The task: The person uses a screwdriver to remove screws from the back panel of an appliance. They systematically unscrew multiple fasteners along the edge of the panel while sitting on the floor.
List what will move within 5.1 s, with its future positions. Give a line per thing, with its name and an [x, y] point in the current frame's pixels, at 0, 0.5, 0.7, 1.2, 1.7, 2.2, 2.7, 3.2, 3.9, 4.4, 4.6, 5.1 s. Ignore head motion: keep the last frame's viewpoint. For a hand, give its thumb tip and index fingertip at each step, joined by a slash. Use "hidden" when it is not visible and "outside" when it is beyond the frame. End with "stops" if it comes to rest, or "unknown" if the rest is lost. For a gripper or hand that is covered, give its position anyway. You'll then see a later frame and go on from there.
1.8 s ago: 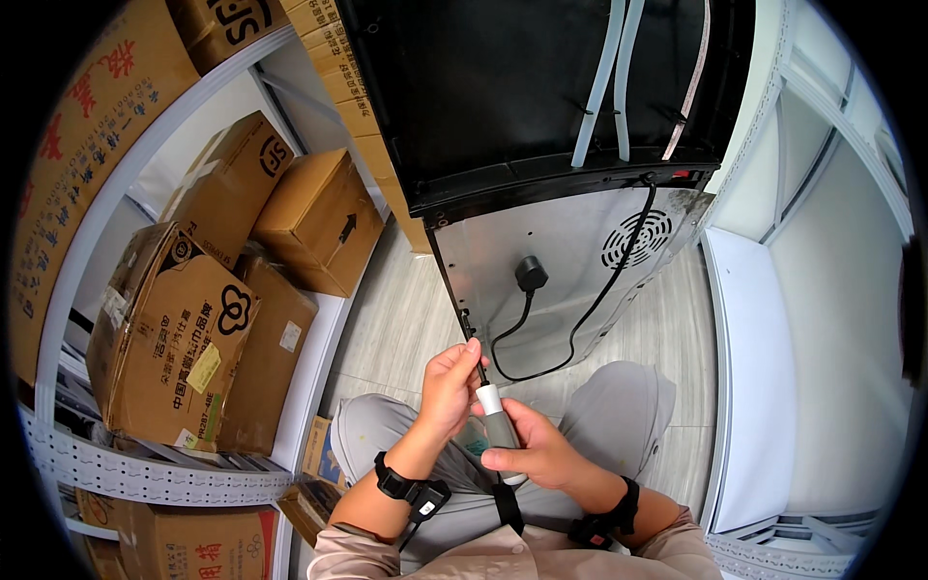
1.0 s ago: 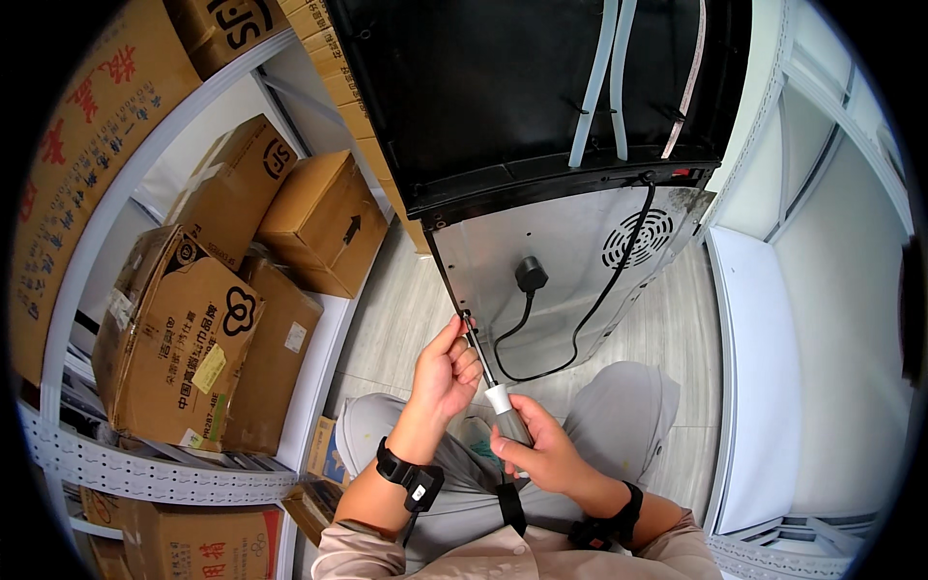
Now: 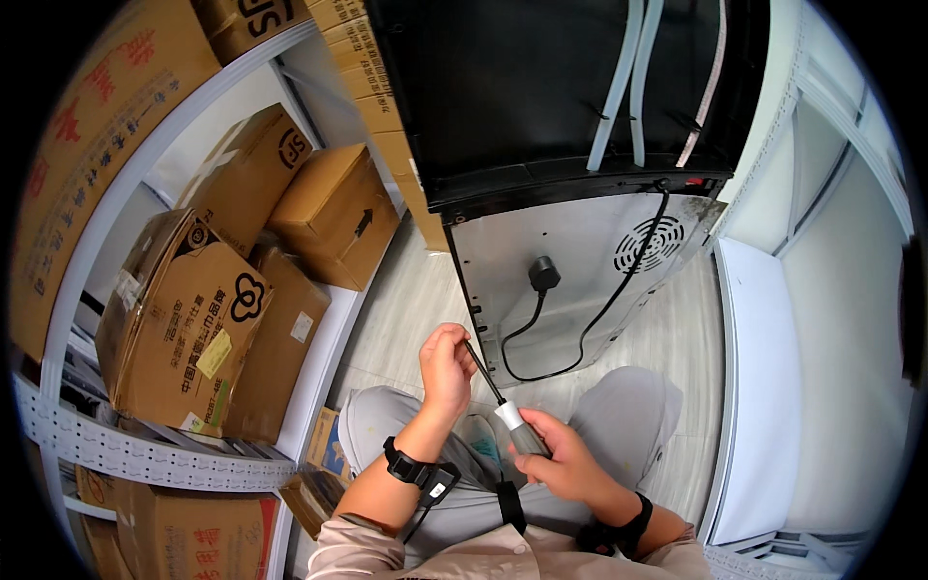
left hand: [454, 327]/[460, 338] [466, 335]/[476, 345] [473, 342]/[486, 341] [474, 337]/[487, 342] [480, 331]/[490, 341] [492, 333]/[496, 351] [481, 335]/[498, 349] [487, 336]/[499, 360] [484, 339]/[496, 367] [473, 328]/[489, 332] stops

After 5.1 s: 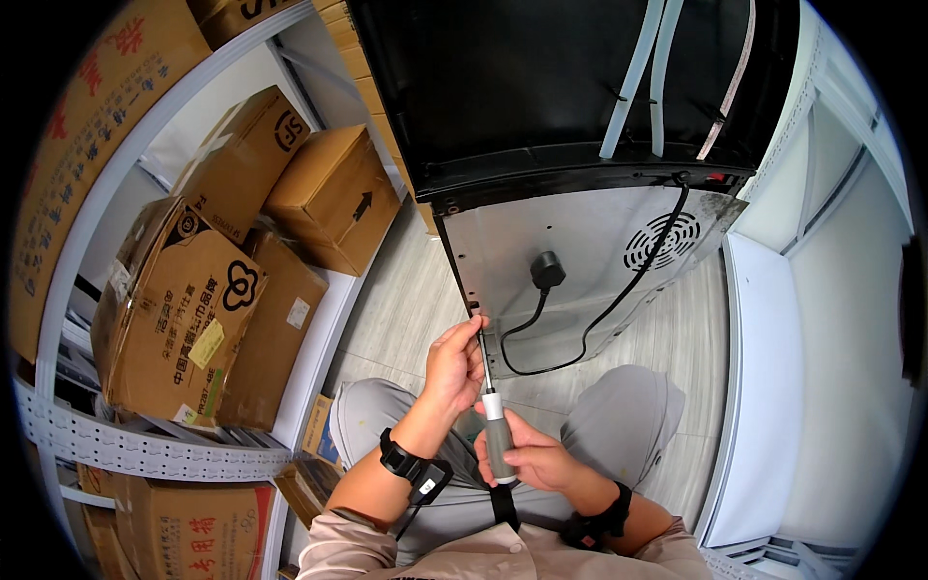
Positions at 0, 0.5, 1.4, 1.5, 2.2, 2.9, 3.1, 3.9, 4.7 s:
screwdriver with gray and white handle: [493, 409] [493, 423] [488, 431] [495, 423] [502, 413] [499, 410] [498, 409] [503, 407] [496, 409]
left hand: [472, 317]/[484, 325] [469, 331]/[478, 339] [438, 325]/[445, 341] [446, 330]/[449, 344] [477, 350]/[486, 357] [485, 345]/[488, 346] [484, 345]/[488, 345] [492, 346]/[490, 363] [485, 348]/[497, 362]
right hand: [502, 450]/[480, 409] [504, 481]/[479, 424] [494, 474]/[480, 450] [496, 466]/[486, 445] [495, 432]/[490, 428] [492, 430]/[487, 424] [492, 430]/[486, 424] [491, 437]/[499, 414] [492, 445]/[491, 425]

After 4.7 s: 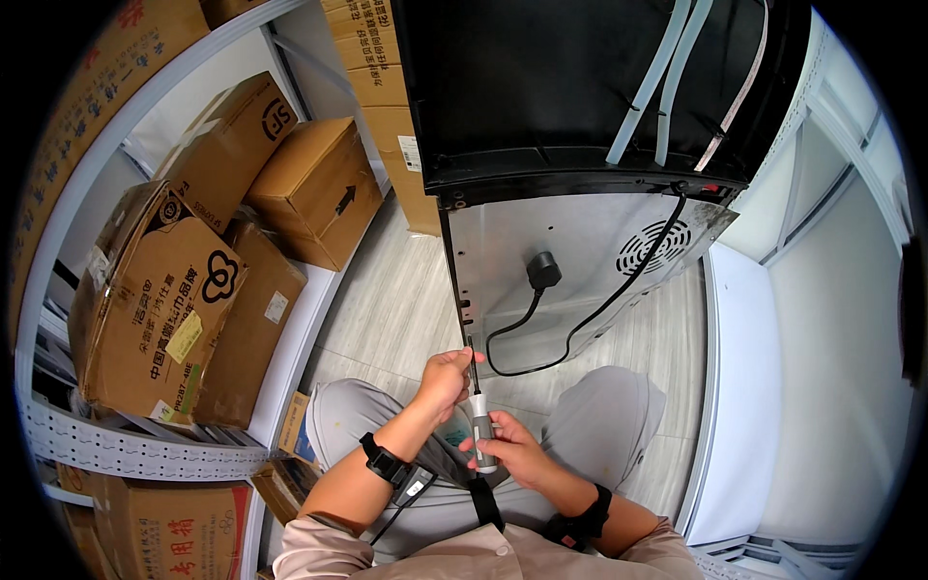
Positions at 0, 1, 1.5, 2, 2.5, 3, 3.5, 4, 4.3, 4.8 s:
right hand: [477, 445]/[475, 424] [486, 436]/[478, 419] [492, 432]/[487, 411] [486, 436]/[490, 409] [486, 445]/[483, 415] [483, 443]/[495, 408] [487, 440]/[493, 409] [499, 428]/[496, 408] [489, 434]/[497, 408] [500, 426]/[489, 415]

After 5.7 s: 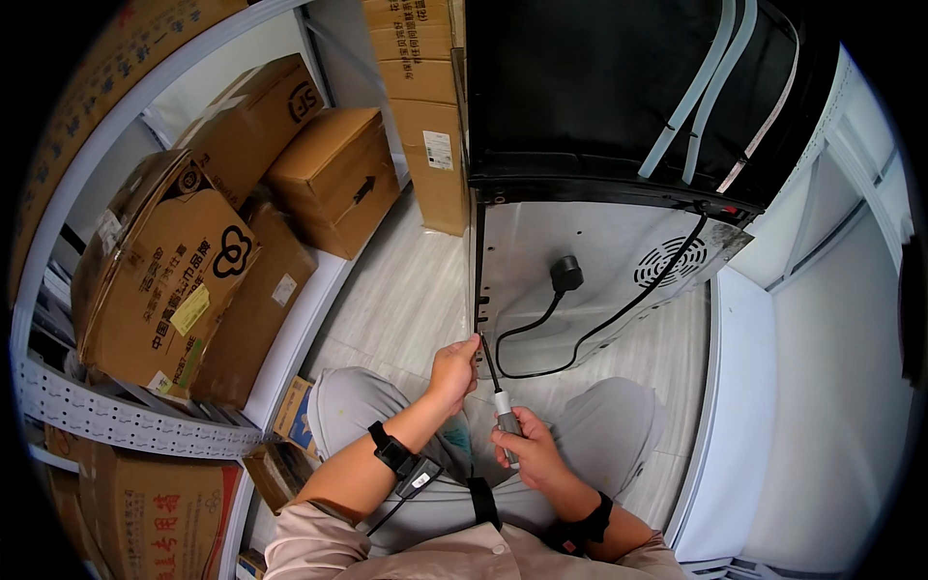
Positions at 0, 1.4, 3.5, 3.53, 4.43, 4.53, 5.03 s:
screwdriver with gray and white handle: [502, 405] [497, 416] [483, 412] [484, 412] [485, 421] stops
left hand: [478, 338]/[484, 350] [449, 327]/[463, 348] [479, 372]/[484, 386] [478, 372]/[482, 386] [480, 374]/[480, 385] stops
right hand: [495, 434]/[496, 418] [488, 445]/[494, 431] [475, 429]/[478, 422] stops

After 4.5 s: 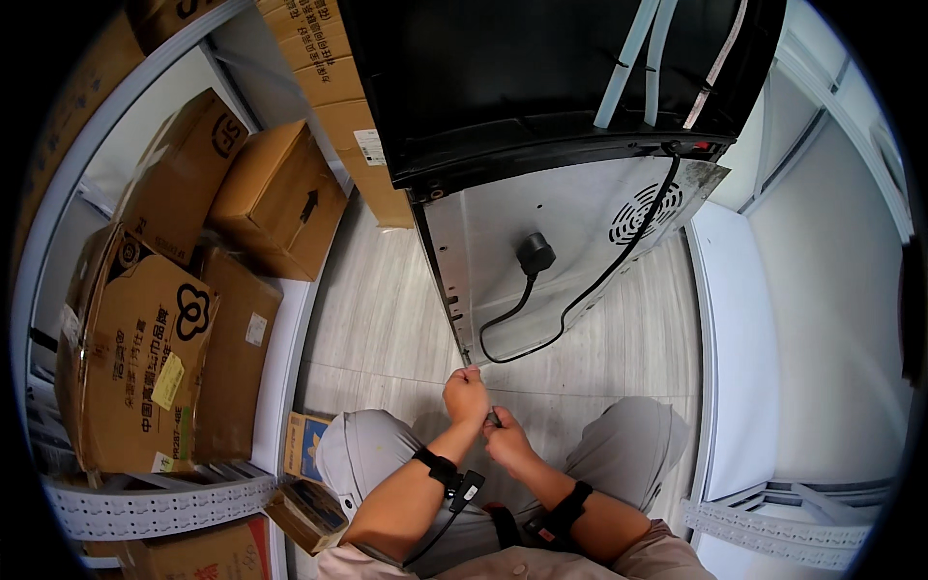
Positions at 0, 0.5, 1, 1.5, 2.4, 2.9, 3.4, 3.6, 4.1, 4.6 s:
left hand: [471, 366]/[473, 376] [470, 364]/[472, 370] [471, 366]/[472, 371] [470, 365]/[472, 369] [471, 365]/[474, 370] [464, 351]/[467, 354] [465, 349]/[470, 358] [482, 363]/[474, 382] [498, 389]/[474, 407] [494, 388]/[475, 408]

